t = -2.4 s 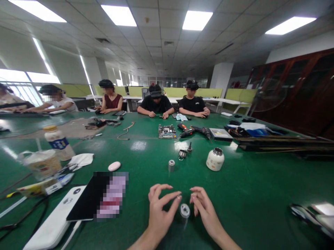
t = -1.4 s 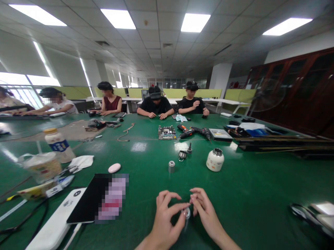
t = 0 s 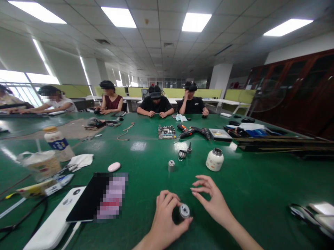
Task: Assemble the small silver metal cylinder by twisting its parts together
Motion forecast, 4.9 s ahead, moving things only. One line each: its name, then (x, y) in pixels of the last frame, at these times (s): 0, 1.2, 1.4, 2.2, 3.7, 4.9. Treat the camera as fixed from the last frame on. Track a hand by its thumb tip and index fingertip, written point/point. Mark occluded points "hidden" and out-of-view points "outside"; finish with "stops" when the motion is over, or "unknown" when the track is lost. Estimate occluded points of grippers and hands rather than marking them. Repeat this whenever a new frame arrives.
left hand: (188, 218)/(183, 211) (172, 195)/(174, 190) (170, 195)/(172, 193) (184, 210)/(187, 205) (191, 223)/(186, 209) (173, 197)/(174, 194)
right hand: (194, 192)/(196, 180) (192, 192)/(191, 191) (191, 193)/(191, 192) (192, 193)/(192, 191) (192, 194)/(194, 181) (191, 193)/(192, 190)

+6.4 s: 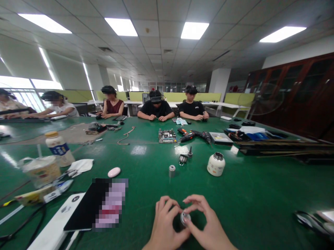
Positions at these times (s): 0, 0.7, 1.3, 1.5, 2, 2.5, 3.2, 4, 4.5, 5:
small silver metal cylinder: (185, 218) (185, 219) (185, 219) (185, 219) (186, 220) (186, 220) (186, 220) (185, 219) (186, 219) (188, 225)
left hand: (187, 224)/(186, 216) (191, 229)/(186, 217) (187, 225)/(185, 217) (191, 228)/(185, 215) (183, 214)/(186, 212) (174, 203)/(174, 200) (183, 217)/(189, 213) (183, 222)/(188, 212) (182, 221)/(186, 213) (182, 218)/(188, 214)
right hand: (188, 216)/(189, 200) (195, 199)/(196, 188) (189, 216)/(185, 201) (189, 212)/(188, 199) (193, 201)/(191, 199) (192, 202)/(190, 200) (191, 203)/(190, 200) (189, 214)/(182, 216) (191, 213)/(183, 214) (185, 233)/(180, 223)

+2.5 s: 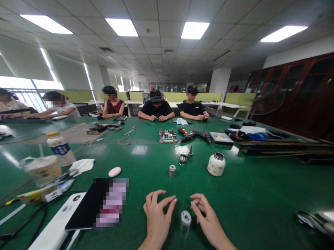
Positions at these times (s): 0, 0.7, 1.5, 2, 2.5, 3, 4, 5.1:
left hand: (174, 202)/(174, 199) (183, 217)/(189, 213) (183, 221)/(188, 211) (182, 221)/(186, 213) (182, 217)/(188, 214) (175, 206)/(177, 201) (198, 235)/(186, 207) (196, 237)/(187, 219)
right hand: (192, 202)/(190, 200) (191, 203)/(190, 200) (189, 213)/(182, 216) (191, 212)/(183, 213) (185, 233)/(179, 222) (186, 232)/(186, 223) (197, 221)/(191, 205) (192, 200)/(191, 196)

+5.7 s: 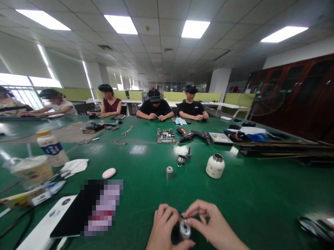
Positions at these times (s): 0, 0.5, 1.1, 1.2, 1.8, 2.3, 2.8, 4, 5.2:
right hand: (185, 218)/(184, 215) (186, 230)/(184, 220) (189, 210)/(189, 210) (192, 204)/(192, 203) (187, 227)/(187, 226) (186, 227)/(185, 231) (186, 227)/(185, 230) (193, 206)/(194, 206) (183, 226)/(189, 229)

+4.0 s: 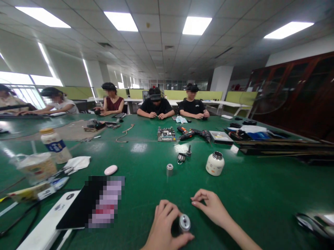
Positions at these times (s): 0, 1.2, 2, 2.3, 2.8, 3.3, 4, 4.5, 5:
right hand: (193, 202)/(194, 202) (183, 220)/(188, 223) (187, 208)/(195, 213) (191, 201)/(198, 203) (187, 215)/(193, 220) (186, 220)/(190, 228) (183, 221)/(191, 228) (193, 199)/(198, 205) (189, 203)/(200, 213)

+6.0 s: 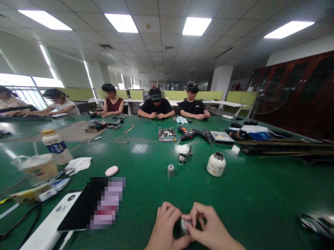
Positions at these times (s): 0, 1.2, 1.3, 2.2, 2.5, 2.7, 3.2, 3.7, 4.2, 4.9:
left hand: (191, 236)/(186, 225) (195, 240)/(187, 224) (194, 239)/(187, 224) (187, 227)/(191, 221) (183, 224)/(186, 215) (180, 219)/(181, 217) (172, 209)/(173, 205) (181, 219)/(182, 219) (181, 221)/(182, 223) (184, 226)/(186, 223)
right hand: (189, 226)/(195, 229) (186, 220)/(195, 220) (186, 223)/(193, 224) (186, 239)/(183, 226) (181, 241)/(182, 227) (182, 241)/(181, 227) (182, 244)/(181, 226) (183, 240)/(181, 226) (184, 236)/(184, 230) (182, 237)/(186, 231)

